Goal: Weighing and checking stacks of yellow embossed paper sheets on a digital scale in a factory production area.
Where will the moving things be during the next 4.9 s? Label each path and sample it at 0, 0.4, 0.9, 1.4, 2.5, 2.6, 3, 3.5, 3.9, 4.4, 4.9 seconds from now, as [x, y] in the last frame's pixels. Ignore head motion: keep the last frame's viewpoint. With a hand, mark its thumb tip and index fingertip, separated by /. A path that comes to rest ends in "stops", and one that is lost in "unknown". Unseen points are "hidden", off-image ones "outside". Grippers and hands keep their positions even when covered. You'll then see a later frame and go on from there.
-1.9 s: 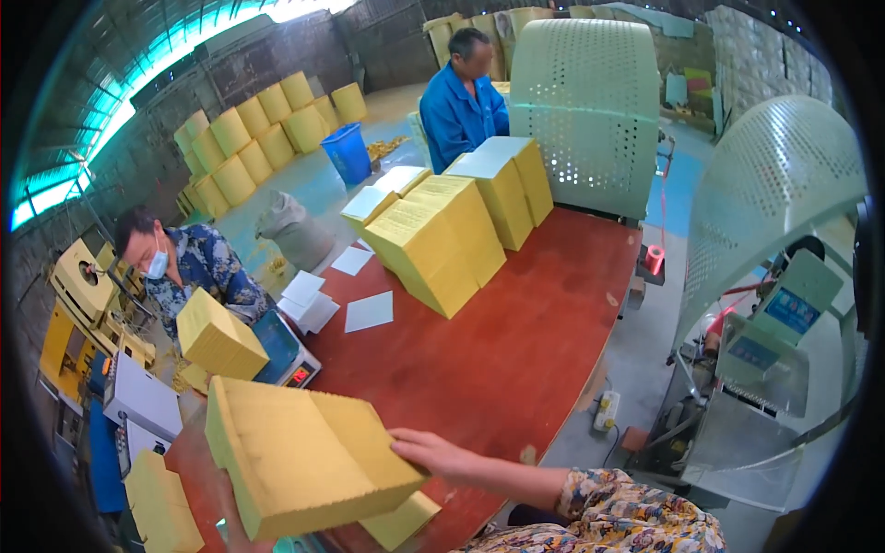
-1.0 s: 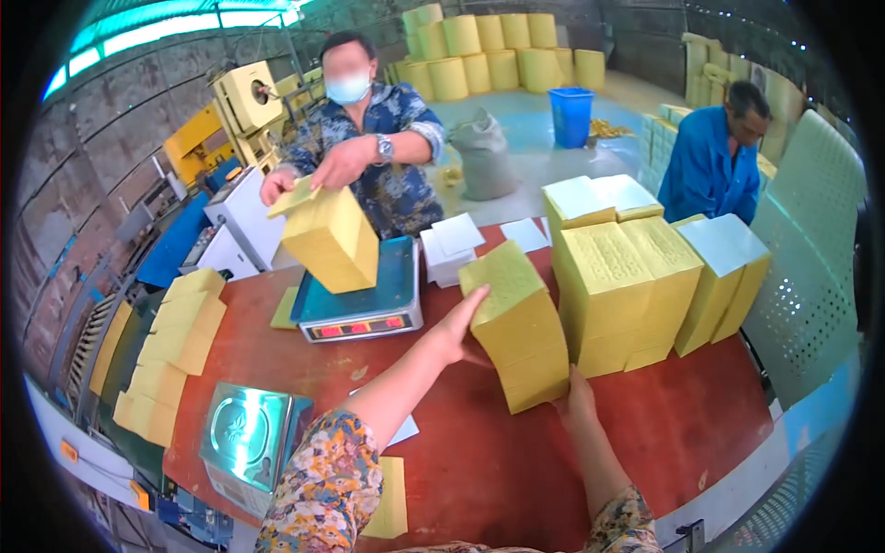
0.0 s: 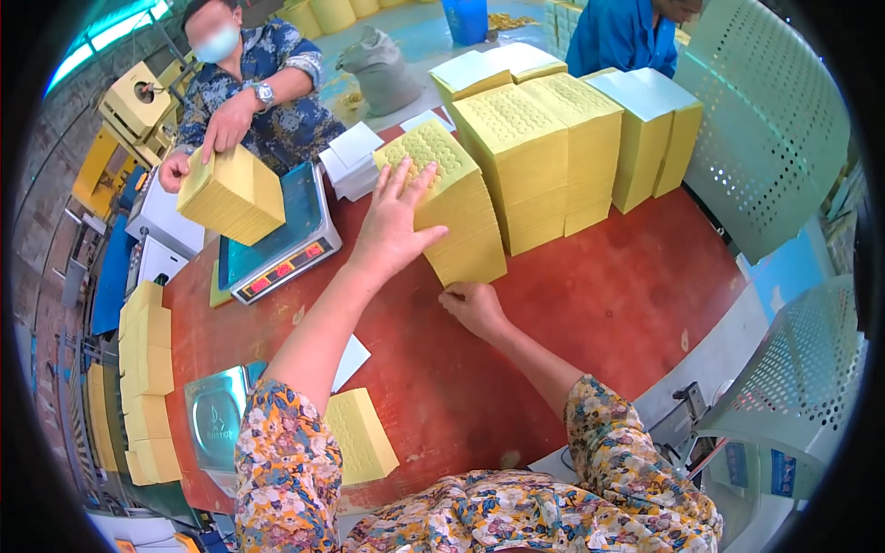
tall stack of yellow embossed paper: [445, 205] [449, 186] stops
block of yellow embossed paper: hidden hidden hidden hidden [146, 377] [146, 377] [146, 377] [146, 377] [158, 365] [167, 395] [182, 480]
block of yellow embossed paper: hidden hidden hidden hidden [142, 338] [142, 338] [142, 338] [164, 313] [170, 312] [179, 336] [185, 417]
left hand: [442, 232]/[433, 166] [438, 211]/[441, 148] [336, 160]/[333, 152] [305, 404]/[320, 407] [201, 508]/[204, 501] [186, 489]/[187, 481] [145, 378]/[140, 367] [166, 295]/[158, 282] [172, 296]/[166, 285] [180, 324]/[174, 310] [185, 410]/[173, 388]
right hand: [443, 299]/[445, 297] [440, 278]/[440, 280] [441, 284]/[440, 281] [452, 283]/[452, 281] [263, 541]/[263, 538] [253, 535]/[255, 532] [183, 490]/[186, 488] [174, 456]/[169, 443] [171, 377]/[162, 361] [183, 413]/[173, 395] [202, 508]/[186, 482]

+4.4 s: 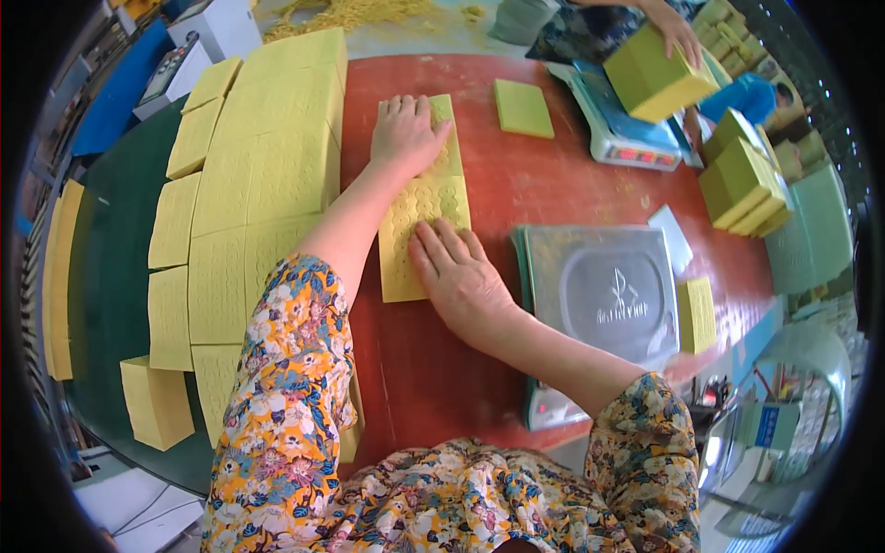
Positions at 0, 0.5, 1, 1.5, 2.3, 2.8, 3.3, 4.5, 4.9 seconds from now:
block of yellow embossed paper: [422, 238] [442, 431] [429, 415] [452, 484] [624, 268] [621, 275] [626, 258] stops
block of yellow embossed paper: [418, 138] [431, 292] [431, 307] [431, 307] [431, 307] [433, 317] [433, 434] [417, 468] [628, 413]
left hand: [447, 120]/[422, 95] [464, 275]/[438, 226] [450, 414]/[420, 381] [435, 507]/[406, 474] [596, 296]/[606, 270] [480, 300]/[413, 255] [442, 459]/[468, 414] [393, 495]/[393, 462] [558, 494]/[540, 433]
right hand: [435, 281]/[421, 241] [450, 482]/[442, 442] [503, 480]/[485, 471] [501, 508]/[476, 477] [679, 316]/[699, 271] [644, 342]/[664, 300] [536, 491]/[550, 460] [469, 478]/[477, 436] [685, 410]/[644, 368]

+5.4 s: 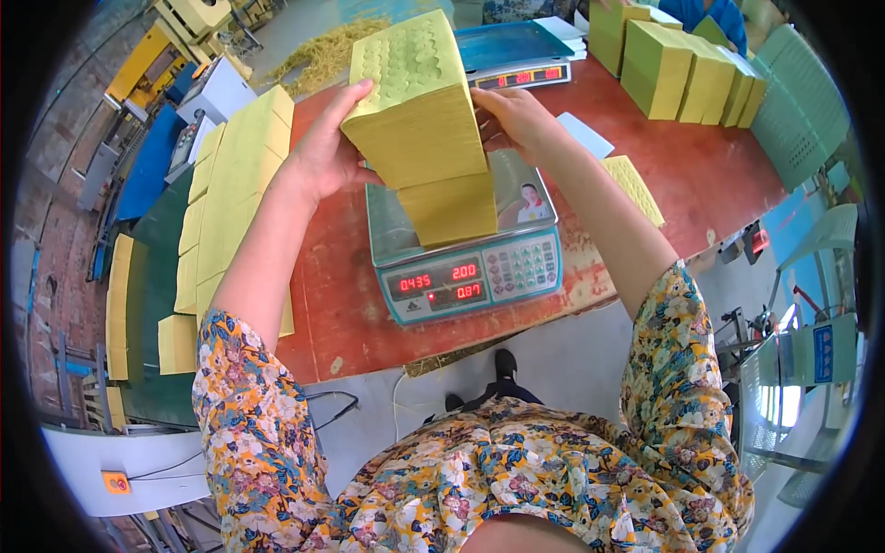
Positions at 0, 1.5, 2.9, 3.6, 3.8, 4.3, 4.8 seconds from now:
block of yellow embossed paper: [448, 207] [445, 216] [451, 189] stops
thin bunch of yellow embossed sheets: hidden hidden hidden [633, 190] [632, 189] [643, 188] [643, 226]
left hand: [368, 78]/[393, 97] [369, 127]/[383, 120] [350, 329]/[325, 316] [631, 235]/[632, 216] [624, 236]/[626, 221] [634, 230]/[633, 225] [616, 238]/[609, 234]
right hand: [470, 95]/[464, 113] [472, 97]/[444, 96] [525, 381]/[503, 376] [653, 318]/[637, 316] [680, 292]/[666, 290] [682, 241]/[665, 241] [674, 250]/[661, 229]

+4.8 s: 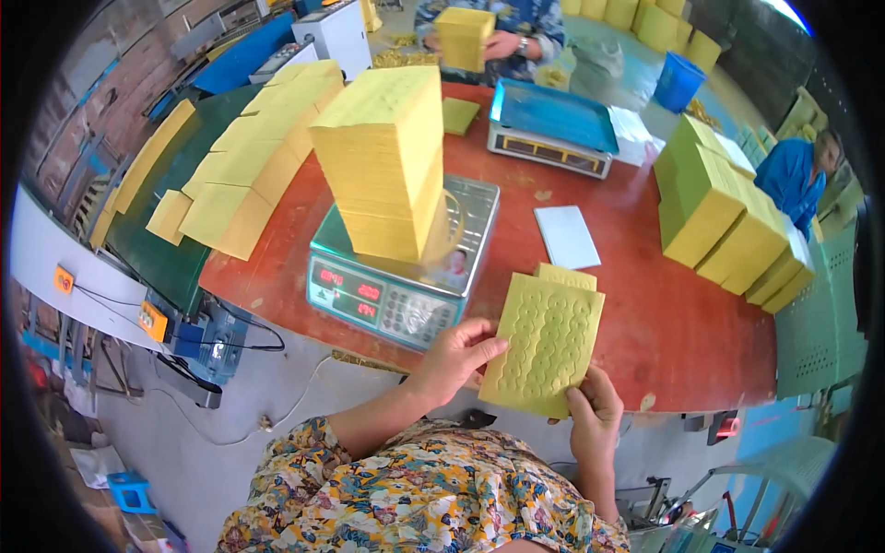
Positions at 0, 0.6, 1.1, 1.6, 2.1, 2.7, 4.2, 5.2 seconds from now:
block of yellow embossed paper: [394, 221] [394, 221] [394, 221] [394, 221] [394, 221] [394, 221] [418, 278] [639, 210]
block of yellow embossed paper: [380, 138] [380, 138] [380, 138] [380, 138] [380, 138] [380, 138] [401, 185] [634, 156]
thin bunch of yellow embossed sheets: [543, 346] [377, 74] [376, 96] [386, 96] [368, 98] hidden [388, 153] [631, 138]
left hand: [503, 340]/[508, 334] [349, 64]/[347, 80] [349, 88]/[340, 107] [355, 90]/[349, 110] [274, 141]/[282, 163] [263, 243]/[274, 261] [378, 133]/[406, 158] [623, 136]/[621, 151]
right hand: [569, 387]/[571, 359] [419, 78]/[440, 58] [417, 104]/[438, 80] [429, 105]/[445, 85] [447, 155]/[456, 130] [457, 288]/[455, 262] [429, 311]/[412, 298] [643, 223]/[628, 217]

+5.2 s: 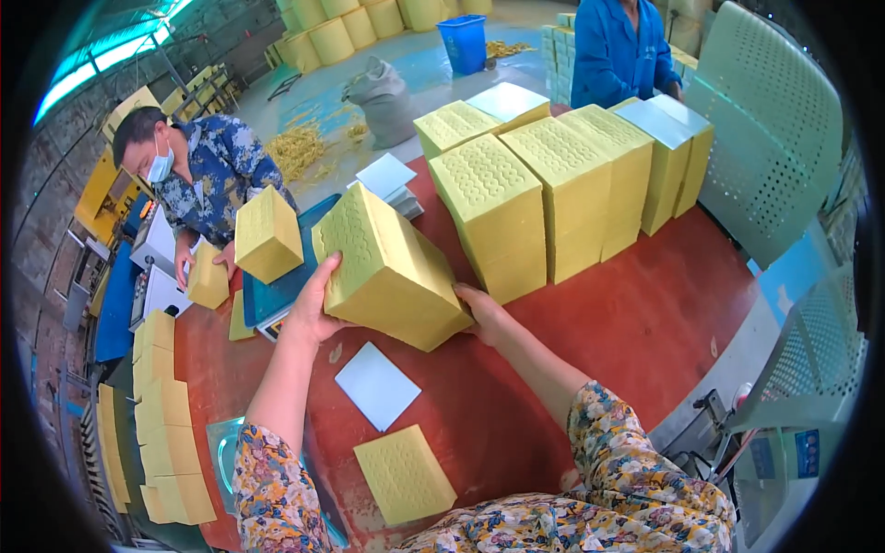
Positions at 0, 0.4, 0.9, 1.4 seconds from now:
block of yellow embossed paper: [426, 297] [441, 292] [445, 282] [430, 302]
block of yellow embossed paper: [366, 259] [404, 235] [421, 219] [406, 232]
thin bunch of yellow embossed sheets: [346, 246] [395, 221] [414, 201] [397, 209]
left hand: [334, 254]/[359, 256] [381, 228]/[402, 241] [399, 205]/[418, 223] [389, 277]/[385, 259]
right hand: [457, 285]/[443, 285] [492, 336]/[488, 323] [463, 327]/[459, 318] [482, 338]/[476, 324]

